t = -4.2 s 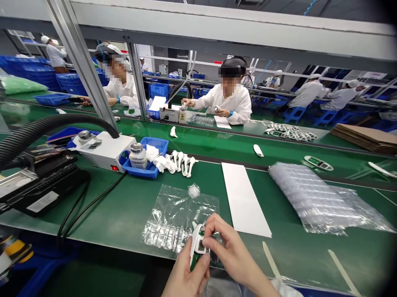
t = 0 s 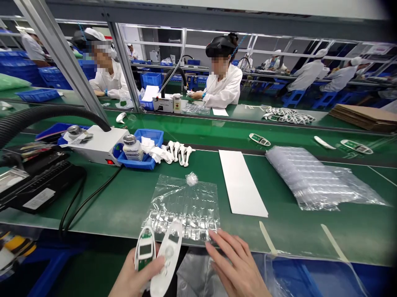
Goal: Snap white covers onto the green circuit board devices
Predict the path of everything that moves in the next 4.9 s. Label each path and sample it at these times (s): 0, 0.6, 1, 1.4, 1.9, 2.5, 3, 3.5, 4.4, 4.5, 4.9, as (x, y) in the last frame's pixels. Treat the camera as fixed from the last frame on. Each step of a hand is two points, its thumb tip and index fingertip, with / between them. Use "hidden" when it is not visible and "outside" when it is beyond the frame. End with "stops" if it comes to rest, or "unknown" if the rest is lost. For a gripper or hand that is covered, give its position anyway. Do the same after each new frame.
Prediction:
white device body with green circuit board: (145, 250) (178, 230) (180, 236) (181, 244) (179, 246) (175, 254) (93, 285) outside outside outside outside
white cover with buttons: (167, 258) (198, 238) (199, 241) (200, 245) (197, 246) (194, 253) (132, 256) outside (66, 285) (70, 291) outside
small clear display lens: hidden hidden (215, 225) (207, 223) (197, 224) (195, 230) (133, 235) outside (61, 268) (66, 271) (87, 281)
left hand: (160, 247)/(155, 244) (193, 235)/(186, 230) (194, 235)/(190, 232) (201, 240)/(197, 242) (199, 242)/(196, 242) (192, 248)/(192, 251) (74, 274)/(111, 259) outside (29, 291)/(63, 278) (37, 293)/(70, 279) outside/(73, 290)
right hand: (220, 260)/(205, 247) (223, 225)/(219, 228) (220, 221)/(220, 230) (215, 219)/(215, 230) (205, 221)/(204, 230) (198, 231)/(205, 237) (122, 257)/(127, 255) outside (70, 265)/(60, 292) (75, 273)/(64, 295) (96, 286)/outside

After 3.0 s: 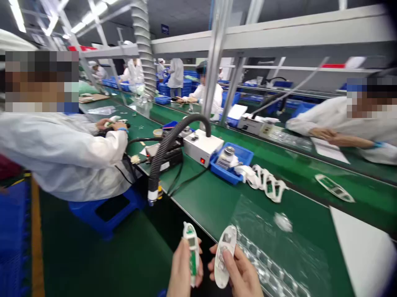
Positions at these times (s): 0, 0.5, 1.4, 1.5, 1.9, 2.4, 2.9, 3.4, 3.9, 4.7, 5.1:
white device body with green circuit board: (192, 252) (134, 229) (156, 237) (158, 244) (170, 260) (180, 261) (210, 264) (275, 293) outside (390, 278) (364, 286)
white cover with buttons: (226, 256) (144, 220) (178, 236) (182, 244) (197, 272) (200, 272) (218, 269) outside outside (393, 283) (366, 291)
small clear display lens: (228, 238) (141, 212) (176, 221) (180, 227) (195, 247) (202, 250) hidden hidden hidden outside (366, 270)
left hand: (187, 233)/(199, 241) (132, 215)/(143, 221) (152, 220)/(163, 226) (155, 225)/(166, 231) (166, 238)/(178, 243) (186, 247)/(187, 242) (222, 261)/(214, 247) unknown
right hand: (223, 251)/(215, 250) (149, 203)/(143, 217) (184, 224)/(171, 237) (189, 233)/(174, 242) (205, 258)/(185, 268) (208, 274)/(193, 260) (217, 282)/(207, 259) unknown

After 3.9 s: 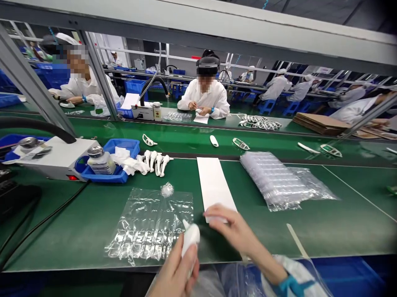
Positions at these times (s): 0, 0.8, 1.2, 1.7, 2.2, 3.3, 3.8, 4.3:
white device body with green circuit board: (190, 243) (199, 196) (186, 215) (181, 218) (175, 221) (178, 160) (202, 132) (203, 134)
white cover with buttons: (196, 244) (200, 198) (187, 217) (182, 220) (178, 223) (178, 159) (202, 131) (203, 133)
white device body with green circuit board: (149, 140) (149, 140) (149, 140) (149, 140) (149, 140) (149, 140) (149, 140) (122, 106)
small clear display lens: hidden (203, 185) (188, 202) (183, 205) hidden (176, 152) hidden hidden
left hand: (195, 245)/(194, 244) (199, 178)/(209, 195) (184, 195)/(196, 219) (178, 198)/(191, 222) (180, 205)/(185, 219) (136, 146)/(138, 152) unknown
right hand: (209, 220)/(202, 219) (216, 193)/(218, 200) (193, 199)/(194, 206) (186, 200)/(189, 208) (183, 200)/(186, 205) (179, 167)/(182, 169) (203, 138)/(206, 140) (208, 138)/(209, 139)

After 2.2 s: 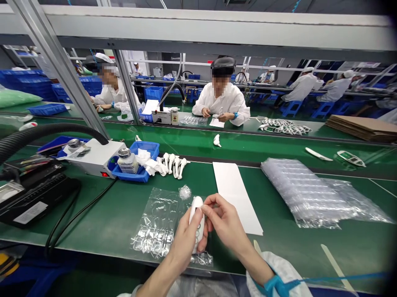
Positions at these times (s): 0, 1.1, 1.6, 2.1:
white device body with green circuit board: (196, 223) (197, 164) (219, 136) (220, 138)
white cover with buttons: (198, 225) (197, 162) (220, 135) (220, 137)
white device body with green circuit board: (138, 139) (138, 139) (138, 139) (157, 103)
left hand: (200, 208)/(205, 223) (160, 149)/(161, 154) unknown
right hand: (203, 204)/(206, 209) (198, 170)/(200, 173) (220, 142)/(223, 144) (225, 142)/(226, 143)

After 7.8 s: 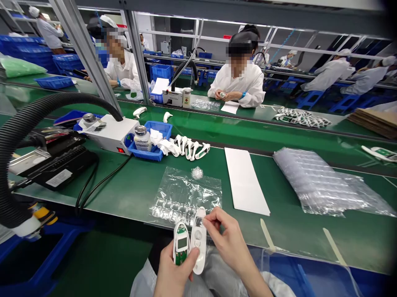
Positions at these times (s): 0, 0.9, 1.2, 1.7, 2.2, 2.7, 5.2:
white device body with green circuit board: (181, 244) (125, 252) (50, 261) (37, 270) (19, 283) (59, 271) (222, 231)
white cover with buttons: (199, 240) (154, 238) (105, 247) (65, 252) (41, 261) (92, 264) (229, 234)
small clear display lens: (199, 222) (153, 221) (100, 235) (58, 243) (33, 254) (88, 247) hidden
left hand: (202, 246)/(195, 254) (127, 247)/(135, 241) (27, 251)/(61, 244) (15, 259)/(54, 249) outside/(44, 256) (49, 254)/(73, 249) (227, 240)/(224, 234)
right hand: (206, 218)/(207, 229) (145, 232)/(150, 229) (98, 230)/(101, 240) (58, 238)/(61, 252) (40, 244)/(44, 259) (96, 246)/(85, 263) (236, 219)/(227, 213)

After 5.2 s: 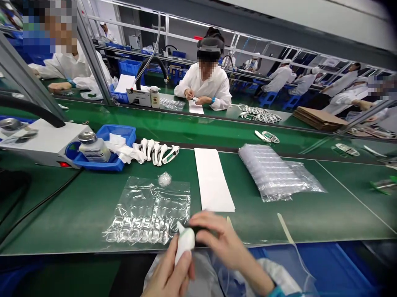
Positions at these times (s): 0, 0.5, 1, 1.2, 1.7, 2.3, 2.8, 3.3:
white device body with green circuit board: (184, 244) (200, 189) (202, 210) (196, 218) (192, 222) (192, 222) (191, 223) (178, 201)
white cover with buttons: (191, 246) (205, 191) (203, 212) (198, 219) (194, 224) (193, 225) (192, 224) (178, 199)
small clear display lens: hidden hidden (204, 200) (198, 206) (193, 210) (194, 211) (194, 213) (186, 192)
left hand: (187, 254)/(187, 245) (206, 189)/(207, 195) (199, 193)/(212, 211) (194, 201)/(204, 224) (188, 205)/(201, 222) (190, 204)/(201, 223) (192, 209)/(197, 220) (169, 203)/(169, 191)
right hand: (196, 229)/(188, 224) (209, 202)/(208, 205) (214, 207)/(218, 216) (204, 208)/(206, 217) (198, 205)/(198, 212) (198, 205)/(198, 212) (199, 204)/(198, 203) (185, 181)/(181, 185)

